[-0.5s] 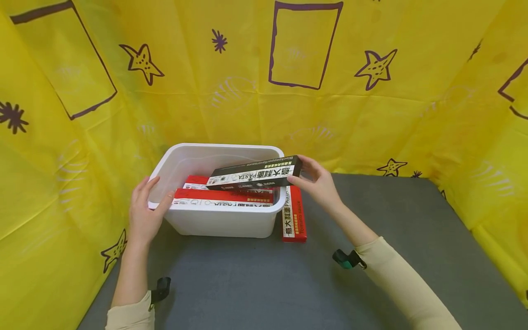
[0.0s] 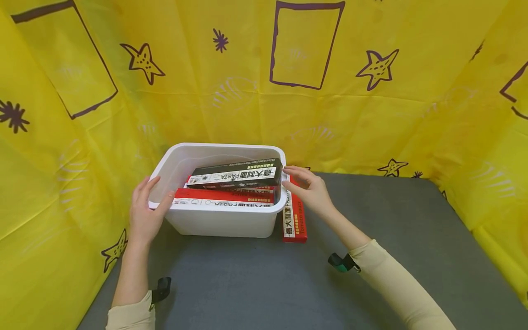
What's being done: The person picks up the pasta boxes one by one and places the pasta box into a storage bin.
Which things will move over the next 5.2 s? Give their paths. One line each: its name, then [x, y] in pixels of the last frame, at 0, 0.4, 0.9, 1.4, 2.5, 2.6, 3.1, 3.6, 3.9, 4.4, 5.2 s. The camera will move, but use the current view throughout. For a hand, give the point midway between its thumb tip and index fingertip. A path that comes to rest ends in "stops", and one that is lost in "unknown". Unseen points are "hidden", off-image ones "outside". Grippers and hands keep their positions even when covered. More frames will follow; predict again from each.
red pasta box: [295, 207] [295, 207] [295, 207] [295, 207] [294, 200] [294, 200] [295, 199] [297, 199] [300, 199] [307, 198] [325, 187]
right hand: [282, 177] [282, 182] [295, 193] [297, 211] [290, 223] [289, 223] [288, 223] [295, 221] [299, 221] [311, 214] [339, 202]

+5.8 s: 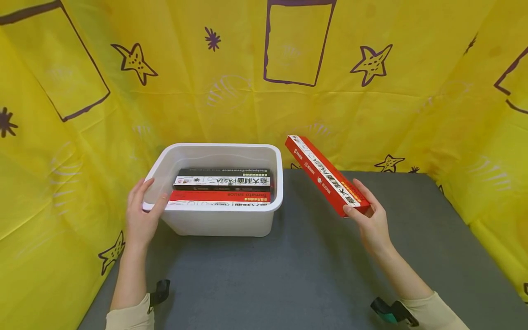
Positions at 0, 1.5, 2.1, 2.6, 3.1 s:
red pasta box: [326, 175] [277, 187] [259, 186] [240, 187] [224, 188]
right hand: [348, 192] [329, 178] [307, 176] [288, 179] [278, 183]

